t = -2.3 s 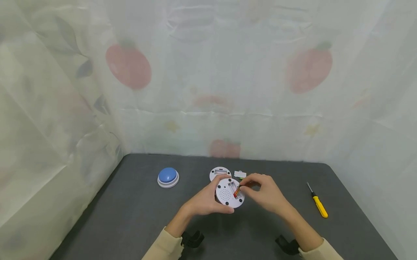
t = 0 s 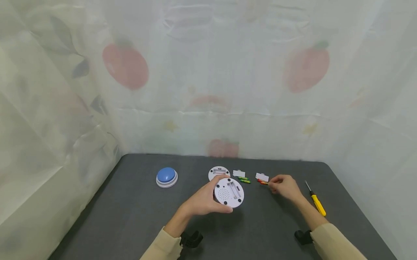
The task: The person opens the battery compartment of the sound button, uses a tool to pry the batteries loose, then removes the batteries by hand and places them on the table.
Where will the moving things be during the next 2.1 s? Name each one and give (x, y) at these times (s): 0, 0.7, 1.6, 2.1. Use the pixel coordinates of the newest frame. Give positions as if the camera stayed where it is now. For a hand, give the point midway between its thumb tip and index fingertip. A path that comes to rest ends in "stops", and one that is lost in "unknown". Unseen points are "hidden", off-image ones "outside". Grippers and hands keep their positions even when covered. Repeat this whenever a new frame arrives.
right hand: (266, 185) (265, 187) (260, 187) (253, 198)

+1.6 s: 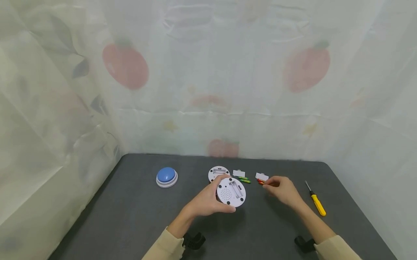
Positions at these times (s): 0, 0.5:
right hand: (260, 187) (253, 198)

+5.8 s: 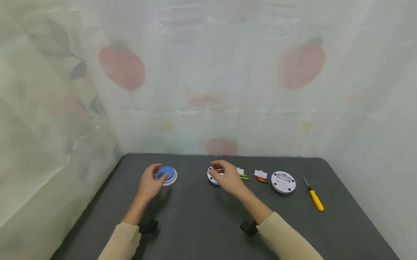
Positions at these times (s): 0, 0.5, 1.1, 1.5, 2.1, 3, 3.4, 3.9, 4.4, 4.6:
blue-topped sound button: (167, 176) (166, 176) (167, 176) (169, 178) (175, 184) (182, 194) (191, 197) (206, 198) (221, 197) (226, 196)
left hand: (159, 170) (157, 174) (160, 176) (161, 178) (167, 184) (172, 193) (181, 196) (196, 197) (211, 195) (216, 194)
right hand: (205, 169) (190, 171) (177, 175) (175, 179) (175, 184) (181, 192) (191, 195) (206, 196) (222, 193) (227, 192)

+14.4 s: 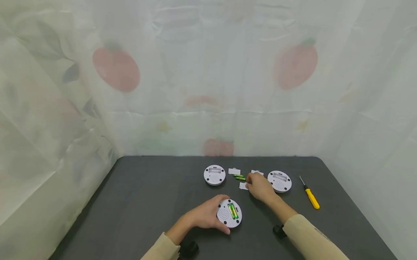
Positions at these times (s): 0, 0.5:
right hand: (243, 185) (253, 192)

